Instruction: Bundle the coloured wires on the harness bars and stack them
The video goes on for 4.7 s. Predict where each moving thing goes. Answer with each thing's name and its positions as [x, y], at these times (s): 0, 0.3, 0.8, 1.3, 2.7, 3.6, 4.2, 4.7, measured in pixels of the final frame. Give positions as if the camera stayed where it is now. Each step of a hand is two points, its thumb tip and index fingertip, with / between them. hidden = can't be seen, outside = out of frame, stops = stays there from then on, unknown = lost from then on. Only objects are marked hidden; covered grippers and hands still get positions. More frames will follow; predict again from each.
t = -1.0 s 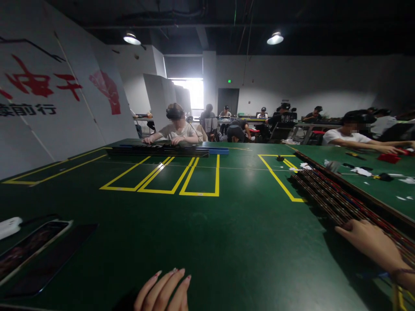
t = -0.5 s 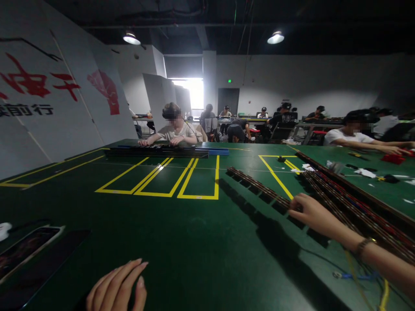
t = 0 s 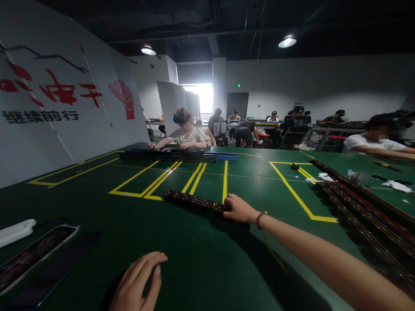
black harness bar with yellow wires: [202, 205] [187, 204] [192, 207] [190, 206] [180, 206] stops
left hand: [155, 269]/[164, 261] [190, 237]/[200, 237] [252, 235]/[249, 233] [245, 244]/[242, 243] [227, 219]/[231, 225] [223, 224]/[221, 231] [227, 228]/[224, 236] [228, 235]/[224, 237]
right hand: [224, 214]/[226, 211] [212, 212]/[213, 207] [240, 216]/[239, 210] [240, 220]/[238, 218] [228, 201]/[227, 201] [239, 217]/[234, 209] [238, 217]/[233, 211] [226, 224]/[224, 209]

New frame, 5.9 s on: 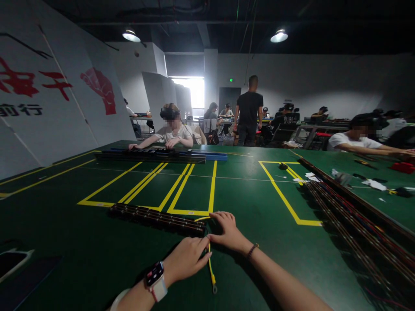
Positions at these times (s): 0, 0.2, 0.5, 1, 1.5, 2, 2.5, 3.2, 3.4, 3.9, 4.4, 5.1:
left hand: [212, 255]/[212, 246] [212, 253]/[212, 248] [208, 252]/[210, 247] [208, 251]/[208, 249] [209, 259]/[210, 257] [210, 260]/[211, 256] [209, 256]/[209, 256] [215, 230]/[221, 234] [215, 226]/[221, 227] [214, 228]/[220, 229] [212, 226]/[222, 229] [219, 229]/[223, 231]
right hand: [209, 238]/[209, 215] [208, 238]/[209, 216] [208, 238]/[208, 218] [208, 236]/[208, 219] [208, 236]/[209, 222] [209, 236]/[209, 221] [207, 236]/[210, 223] [217, 233]/[211, 230] [217, 233]/[212, 233] [217, 238]/[210, 226] [217, 233]/[211, 227] [218, 228]/[217, 228]

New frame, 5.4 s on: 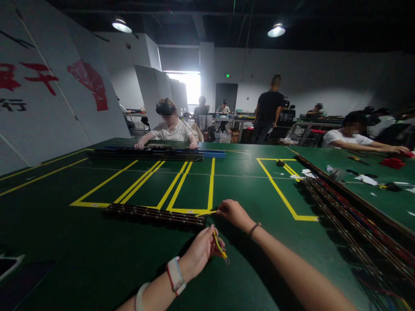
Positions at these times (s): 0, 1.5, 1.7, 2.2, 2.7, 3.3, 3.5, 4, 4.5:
left hand: [215, 227]/[217, 233] [216, 229]/[219, 239] [217, 227]/[221, 235] [216, 226]/[222, 232] [214, 226]/[214, 232] [217, 229]/[220, 235] [214, 227]/[216, 236] [211, 232]/[207, 238] [217, 240]/[212, 244]
right hand: [218, 213]/[219, 212] [217, 229]/[215, 224] [219, 224]/[217, 223] [219, 224]/[218, 228] [213, 234]/[216, 231] [224, 214]/[224, 216] [222, 215]/[222, 215] [222, 216]/[220, 217] [211, 230]/[211, 211]

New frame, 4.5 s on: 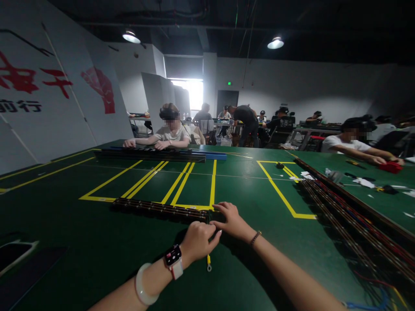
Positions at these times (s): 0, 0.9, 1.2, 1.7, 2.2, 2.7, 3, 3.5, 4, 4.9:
left hand: [219, 231]/[213, 236] [219, 224]/[217, 240] [216, 220]/[222, 227] [216, 220]/[216, 224] [215, 216]/[219, 223] [211, 216]/[214, 222] [212, 218]/[213, 230] [215, 225]/[210, 232] [220, 225]/[214, 238] [216, 218]/[223, 224]
right hand: [212, 223]/[212, 206] [220, 220]/[220, 219] [220, 217]/[221, 221] [215, 226]/[215, 226] [224, 221]/[217, 220] [224, 211]/[216, 208] [223, 211]/[216, 208] [223, 211]/[215, 208] [213, 227]/[210, 206] [218, 221]/[217, 222]

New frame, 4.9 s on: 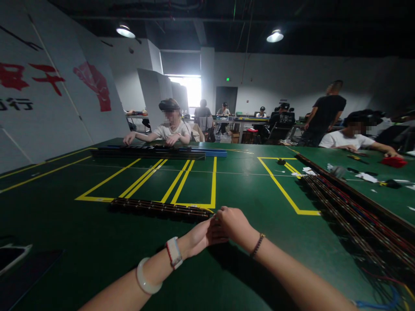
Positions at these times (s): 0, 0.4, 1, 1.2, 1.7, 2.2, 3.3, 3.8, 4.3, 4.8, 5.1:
left hand: [218, 217]/[225, 224] [217, 218]/[220, 223] [220, 222]/[223, 223] [220, 221]/[223, 225] [212, 217]/[214, 227] [216, 226]/[210, 233] [220, 223]/[224, 238] [219, 219]/[226, 226] [216, 217]/[222, 227] [221, 224]/[224, 230] [221, 223]/[224, 231]
right hand: [220, 220]/[219, 220] [219, 224]/[218, 224] [224, 211]/[216, 207] [223, 213]/[215, 207] [222, 212]/[214, 207] [223, 210]/[214, 206] [219, 219]/[219, 216] [219, 221]/[219, 220] [218, 230]/[215, 225] [227, 212]/[220, 212] [224, 210]/[217, 207]

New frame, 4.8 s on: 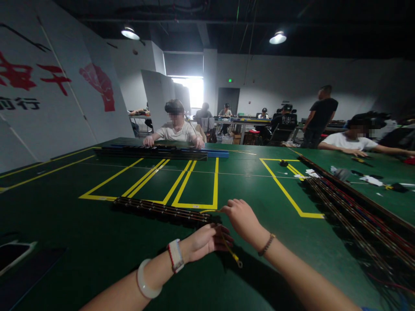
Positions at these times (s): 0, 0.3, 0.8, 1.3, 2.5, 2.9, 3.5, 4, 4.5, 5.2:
black harness bar with yellow wires: [165, 213] [164, 212] [167, 211] [165, 211] [187, 183] [194, 179] stops
black harness bar with blue, red and yellow wires: [341, 218] [341, 218] [341, 218] [341, 218] [341, 218] [341, 218] [345, 224] [338, 217] [225, 203] [156, 216]
left hand: [224, 225]/[227, 231] [224, 224]/[226, 232] [217, 224]/[214, 239] [215, 228]/[210, 234] [227, 253]/[219, 257] [226, 251]/[220, 256] [227, 250]/[219, 254] [227, 250]/[219, 255] [229, 264]/[219, 267] [230, 272]/[220, 273]
right hand: [229, 213]/[223, 213] [226, 211]/[219, 208] [224, 213]/[217, 211] [224, 213]/[218, 210] [223, 184]/[225, 178] [233, 186]/[235, 174] [341, 229]/[358, 231] [331, 220]/[344, 233] [236, 207]/[244, 205] [187, 222]/[192, 207]

